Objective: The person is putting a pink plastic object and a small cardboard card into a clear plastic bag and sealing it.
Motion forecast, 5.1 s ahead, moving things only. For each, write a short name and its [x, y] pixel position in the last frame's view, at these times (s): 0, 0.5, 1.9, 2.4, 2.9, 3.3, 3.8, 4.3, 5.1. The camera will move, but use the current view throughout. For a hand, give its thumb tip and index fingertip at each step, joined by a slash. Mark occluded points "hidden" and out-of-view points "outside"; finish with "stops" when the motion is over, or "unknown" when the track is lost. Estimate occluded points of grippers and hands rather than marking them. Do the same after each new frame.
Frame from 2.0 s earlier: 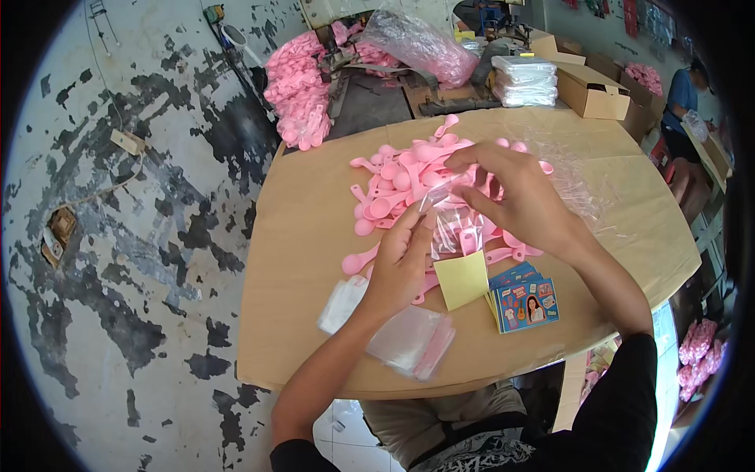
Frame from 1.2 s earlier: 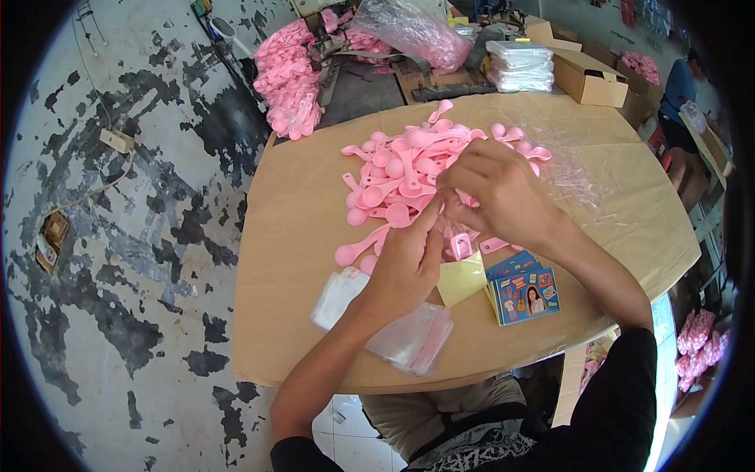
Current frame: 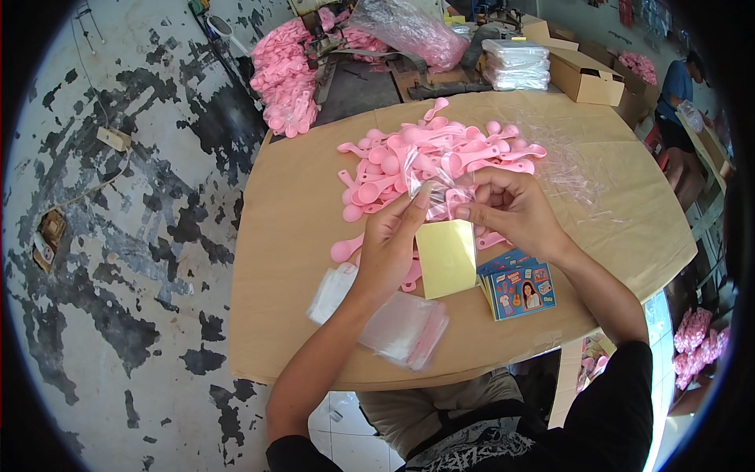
clear plastic bag: [444, 238] [451, 245] [463, 244] [627, 321] hidden hidden hidden hidden hidden
blue picture card with yellow back: [446, 258] [451, 260] [462, 256] [629, 326] hidden hidden hidden hidden hidden
pink plastic scoop: [455, 208] [458, 214] [469, 218] hidden hidden hidden hidden hidden hidden
clear plastic bag: [389, 322] [389, 322] [389, 322] [389, 322] [389, 322] [380, 317] [443, 274] [411, 193] [395, 211]
blue picture card with yellow back: [521, 290] [521, 290] [521, 290] [521, 290] [521, 290] [521, 290] [521, 290] [521, 296] [465, 212]
left hand: [423, 199]/[437, 182] [430, 203]/[444, 189] [456, 250]/[434, 230] [359, 310]/[356, 287] [388, 351]/[382, 332] [385, 350]/[388, 340] [406, 341]/[408, 301] [413, 190]/[423, 182] [401, 190]/[410, 181]
right hand: [462, 208]/[452, 187] [467, 202]/[451, 188] [468, 242]/[450, 200] [622, 290]/[604, 270] [405, 304]/[413, 290] [410, 284]/[411, 280] [453, 237]/[450, 240] [515, 277]/[516, 263] [476, 207]/[471, 205]

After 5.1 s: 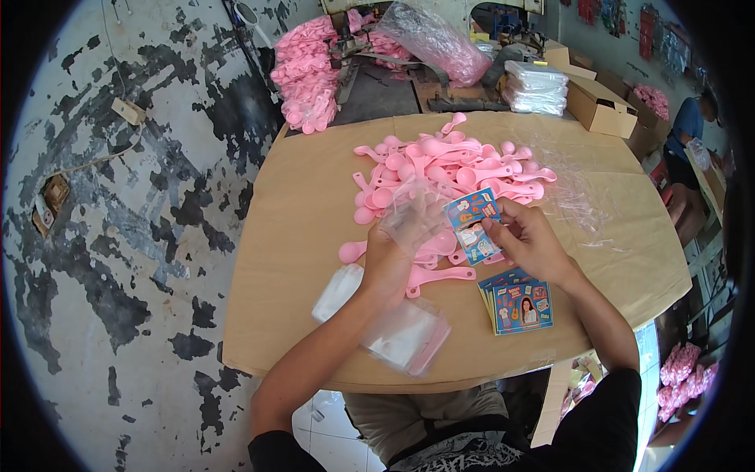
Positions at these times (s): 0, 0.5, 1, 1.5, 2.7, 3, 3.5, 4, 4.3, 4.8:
clear plastic bag: [414, 216] [432, 228] [450, 230] [454, 242] [426, 222] [412, 211] [419, 223] [488, 201] [481, 197] [468, 241]
blue picture card with yellow back: [477, 225] [472, 237] [458, 226] [449, 238] [387, 217] [376, 208] [387, 219] [493, 213] [474, 220] [463, 279]
pink plastic scoop: hidden hidden hidden hidden [504, 214] [532, 200] [469, 230] [485, 210] [476, 199] [464, 240]
left hand: [420, 197]/[427, 189] [445, 223]/[448, 216] [475, 251]/[476, 223] [485, 270]/[478, 205] [440, 233]/[432, 198] [424, 214]/[408, 169] [444, 219]/[442, 185] [400, 191]/[403, 164] [499, 228]/[486, 179] [443, 203]/[457, 198]
right hand: [488, 221]/[483, 219] [480, 234]/[470, 228] [478, 238]/[470, 237] [472, 241]/[471, 240] [508, 224]/[515, 223] [533, 192]/[531, 198] [478, 222]/[470, 220] [523, 159]/[524, 158] [478, 140]/[476, 139] [461, 183]/[455, 174]

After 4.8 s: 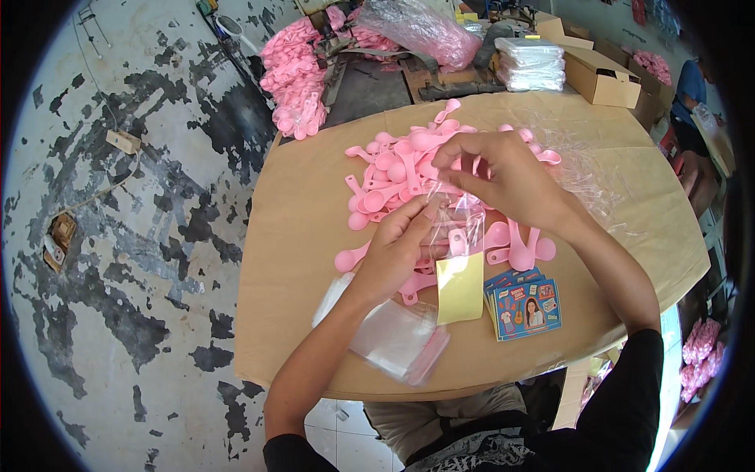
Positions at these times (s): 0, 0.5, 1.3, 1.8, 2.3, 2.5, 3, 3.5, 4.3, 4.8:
clear plastic bag: [459, 251] [458, 272] [461, 255] [463, 249] [474, 246] [470, 248] [468, 256] [472, 261] [467, 273] [464, 274]
blue picture card with yellow back: [460, 288] [458, 296] [464, 276] [462, 275] [472, 274] [468, 278] [466, 277] [470, 273] [463, 283] [460, 284]
pink plastic scoop: [459, 245] [457, 252] [461, 232] [462, 232] [473, 231] [469, 238] [469, 240] [474, 234] [475, 243] [472, 245]
left hand: [434, 207]/[450, 198] [440, 224]/[449, 211] [450, 215]/[466, 210] [448, 214]/[468, 210] [454, 211]/[474, 203] [448, 213]/[466, 201] [453, 214]/[471, 204] [458, 231]/[471, 220] [439, 249]/[461, 253] [441, 246]/[453, 252]
right hand: [450, 184]/[444, 175] [455, 210]/[448, 197] [598, 120]/[591, 107] [599, 166]/[584, 155] [622, 202]/[601, 182] [522, 216]/[511, 196] [480, 242]/[471, 225] [501, 229]/[485, 216] [522, 254]/[495, 257] [519, 256]/[493, 260]

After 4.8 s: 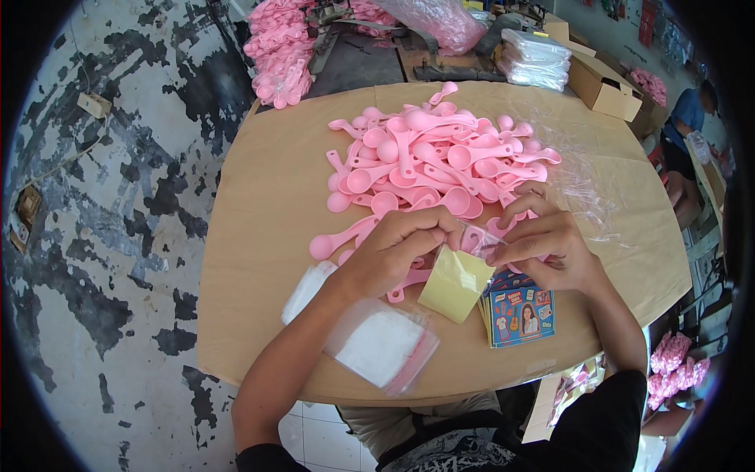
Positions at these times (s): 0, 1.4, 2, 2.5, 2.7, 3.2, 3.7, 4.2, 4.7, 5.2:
clear plastic bag: [370, 337] [370, 337] [447, 297] [419, 198] [417, 190] [387, 179] [418, 196] [420, 196] [443, 196] [456, 188]
blue picture card with yellow back: [523, 316] [523, 316] [523, 316] [521, 307] [512, 241] [452, 215] [439, 211] [436, 203] [433, 192] [439, 179]
left hand: [437, 240]/[450, 247] [379, 372]/[376, 355] [453, 283]/[460, 255] [436, 179]/[443, 174] [425, 174]/[437, 169] [414, 175]/[428, 161] [413, 175]/[432, 157] [467, 233]/[464, 198] [412, 190]/[427, 166] [410, 182]/[419, 166]
right hand: [520, 258]/[494, 261] [429, 313]/[435, 302] [492, 286]/[478, 272] [524, 286]/[523, 279] [527, 230]/[524, 227] [473, 214]/[470, 202] [456, 220]/[450, 212] [462, 211]/[453, 209] [459, 214]/[444, 204] [473, 187]/[463, 198]

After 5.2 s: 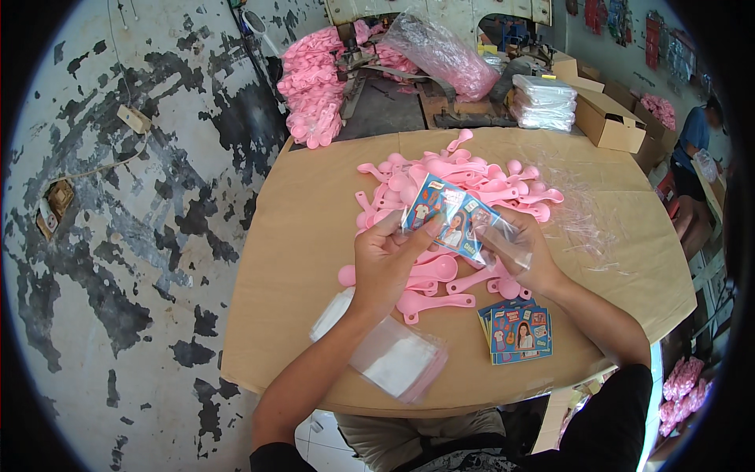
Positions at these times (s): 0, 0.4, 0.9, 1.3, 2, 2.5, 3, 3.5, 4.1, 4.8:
clear plastic bag: [462, 225] [456, 217] [454, 232] [432, 238] [407, 225] [394, 219] [426, 235] [529, 193] [487, 266] [473, 260]
blue picture card with yellow back: [449, 218] [454, 213] [443, 227] [397, 237] [376, 220] [358, 217] [393, 236] [488, 198] [475, 280] [459, 282]
pink plastic scoop: [474, 278] [474, 278] [474, 278] [474, 278] [475, 277] [498, 217] [465, 228] [576, 193] [511, 247] [503, 241]
left hand: [426, 220]/[433, 207] [407, 211]/[422, 206] [448, 245]/[446, 225] [445, 255]/[425, 208] [409, 220]/[402, 193] [387, 201]/[385, 183] [433, 224]/[427, 189] [420, 221]/[417, 198] [495, 302]/[479, 239] [481, 283]/[470, 233]
right hand: [477, 225]/[470, 234] [479, 216]/[469, 225] [465, 239]/[476, 247] [500, 213]/[477, 240] [492, 281]/[480, 268] [506, 216]/[508, 215] [494, 223]/[475, 227] [573, 189]/[563, 189] [502, 241]/[503, 240] [504, 217]/[505, 231]

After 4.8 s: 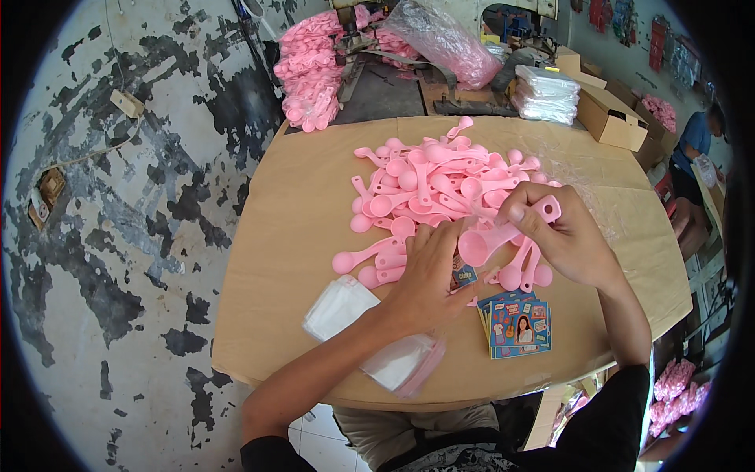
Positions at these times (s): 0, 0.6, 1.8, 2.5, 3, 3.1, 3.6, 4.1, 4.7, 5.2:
clear plastic bag: [474, 250] [470, 249] [488, 246] [465, 271] [462, 275] [463, 276] [464, 289] [458, 266] [468, 259] [469, 266]
blue picture card with yellow back: [461, 273] [459, 270] [473, 266] [462, 303] [457, 305] [459, 306] [457, 315] [457, 290] [466, 282] [466, 283]
pink plastic scoop: [507, 231] [501, 242] [489, 239] [463, 267] [464, 268] [467, 270] [470, 275] [463, 250] [472, 243] [474, 247]
left hand: [481, 274]/[472, 222] [478, 274]/[466, 218] [480, 272]/[472, 220] [455, 228]/[468, 219] [449, 229]/[453, 210] [455, 232]/[460, 212] [452, 247]/[458, 223] [435, 210]/[443, 199] [453, 225]/[465, 214] [454, 230]/[466, 220]
right hand: [510, 207]/[509, 222] [507, 226]/[510, 228] [537, 200]/[532, 197] [483, 226]/[479, 211] [482, 225]/[481, 206] [476, 227]/[475, 209] [485, 222]/[484, 211] [586, 169]/[577, 162] [481, 251]/[472, 231] [490, 243]/[476, 230]

